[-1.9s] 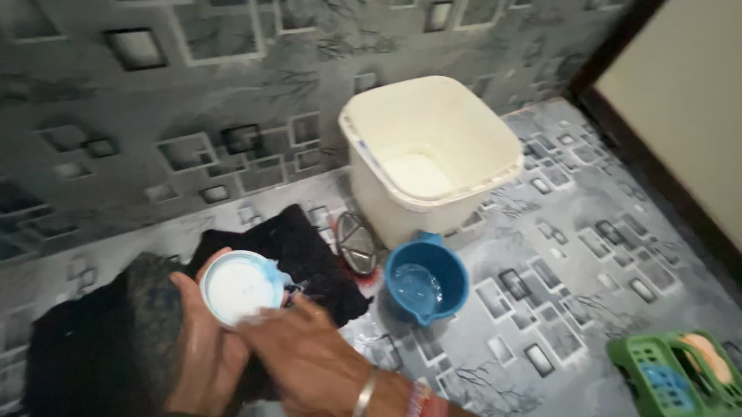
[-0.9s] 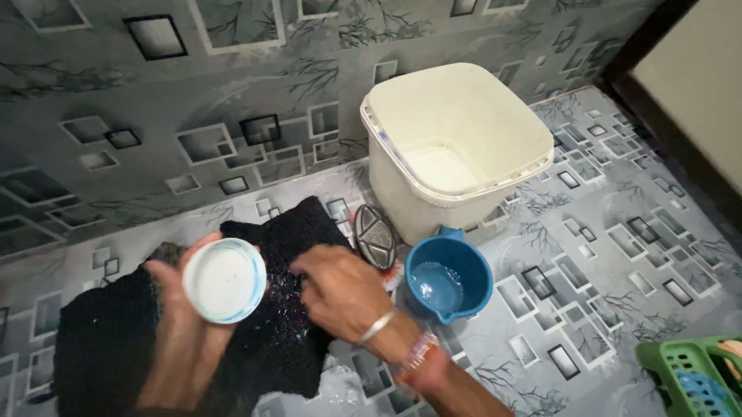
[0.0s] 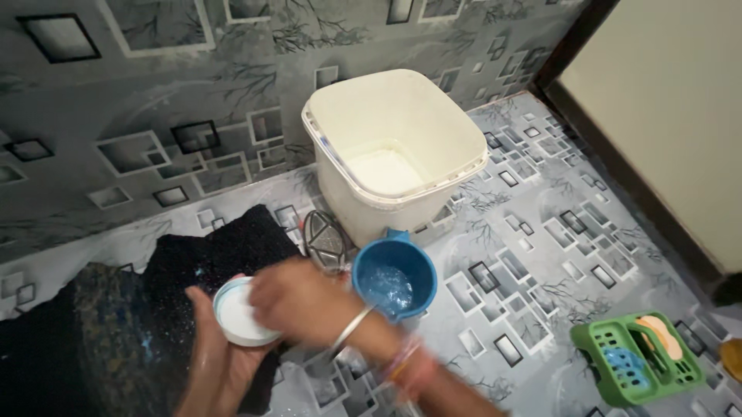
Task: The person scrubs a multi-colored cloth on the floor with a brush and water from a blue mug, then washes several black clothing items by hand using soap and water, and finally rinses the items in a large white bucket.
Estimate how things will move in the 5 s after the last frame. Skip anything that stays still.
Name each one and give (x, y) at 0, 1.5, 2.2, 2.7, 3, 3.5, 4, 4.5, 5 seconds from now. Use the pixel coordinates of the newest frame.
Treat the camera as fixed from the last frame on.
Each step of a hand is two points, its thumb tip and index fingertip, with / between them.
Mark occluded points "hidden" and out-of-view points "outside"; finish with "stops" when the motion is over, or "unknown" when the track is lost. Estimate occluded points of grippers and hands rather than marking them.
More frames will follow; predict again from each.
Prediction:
small round white soap container: (246, 312) (162, 279) (290, 261) (501, 267) (492, 317) (493, 332) (508, 307) (566, 352) (684, 402)
left hand: (186, 289)/(250, 278) (129, 281)/(120, 267) (237, 266)/(238, 250) (411, 289)/(399, 248) (455, 340)/(457, 288) (382, 340)/(407, 291) (494, 318)/(510, 275) (547, 363)/(552, 319) (610, 401)/(626, 360)
right hand: (273, 319)/(262, 325) (192, 307)/(186, 234) (262, 312)/(299, 214) (467, 286)/(517, 242) (467, 333)/(508, 324) (473, 353)/(503, 331) (490, 329)/(505, 302) (554, 387)/(557, 376) (666, 414)/(675, 403)

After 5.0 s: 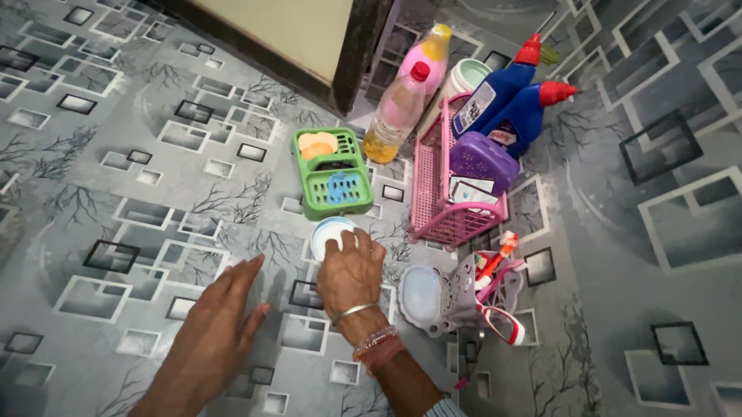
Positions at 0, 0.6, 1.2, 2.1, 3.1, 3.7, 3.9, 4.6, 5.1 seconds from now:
small round white soap container: (335, 240) (338, 259) stops
green plastic soap caddy: (332, 171) (332, 171) (308, 178) (125, 279) stops
left hand: (264, 306)/(258, 256) (185, 273)/(159, 215) (207, 265)/(185, 204) outside outside outside outside outside outside
right hand: (326, 263)/(330, 246) (295, 214)/(303, 178) (286, 178)/(280, 166) outside (82, 378)/(85, 308) (65, 364)/(65, 294) (63, 355)/(65, 306) (88, 334)/(75, 324) outside

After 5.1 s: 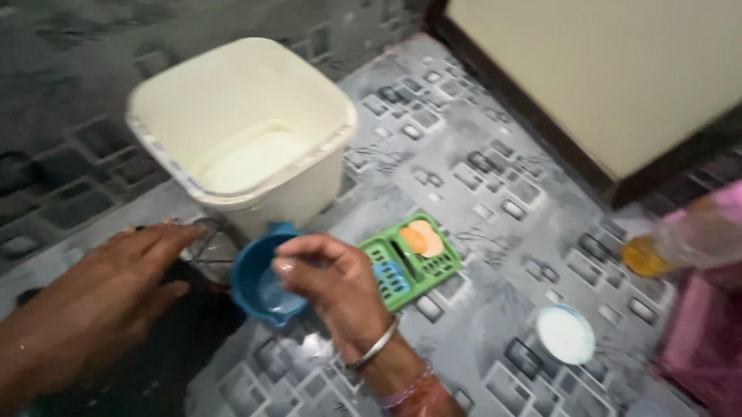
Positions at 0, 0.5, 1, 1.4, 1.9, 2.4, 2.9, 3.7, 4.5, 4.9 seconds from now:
left hand: (186, 290)/(193, 231) (36, 355)/(31, 293) outside outside outside outside outside (48, 413)/(0, 394) outside outside
right hand: (288, 271)/(285, 256) (135, 299)/(119, 280) outside outside outside outside outside/(10, 368) (73, 346)/(97, 278) outside outside

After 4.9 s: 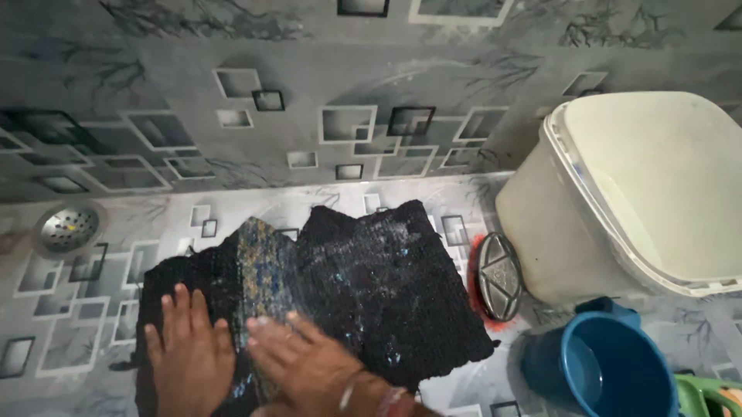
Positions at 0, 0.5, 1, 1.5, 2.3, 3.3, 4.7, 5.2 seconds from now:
left hand: (224, 325)/(196, 293) (299, 347)/(289, 305) (330, 356)/(288, 303) (321, 355)/(283, 305) (284, 312)/(260, 274) (213, 338)/(185, 301) (167, 362)/(131, 334) (207, 360)/(167, 332)
right hand: (260, 397)/(264, 327) (361, 369)/(387, 308) outside/(354, 370) (332, 374)/(366, 303) (321, 280)/(343, 241) outside/(210, 344) (186, 337)/(202, 265) (269, 352)/(305, 276)

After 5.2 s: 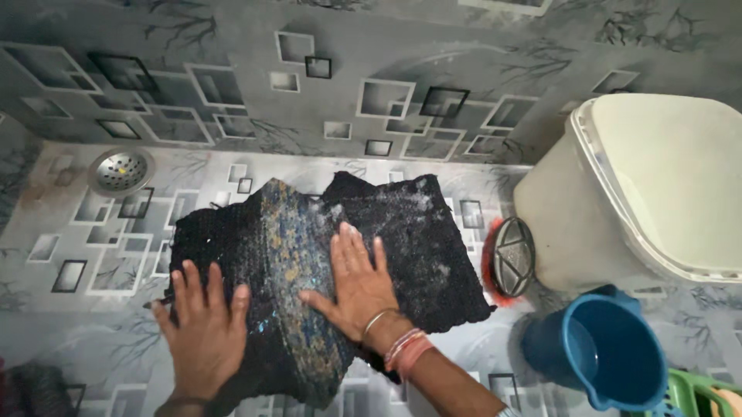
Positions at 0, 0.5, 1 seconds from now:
left hand: (243, 293)/(211, 264) (321, 300)/(302, 261) (348, 296)/(323, 254)
right hand: (299, 293)/(337, 231) (326, 324)/(349, 266) (344, 350)/(362, 286)

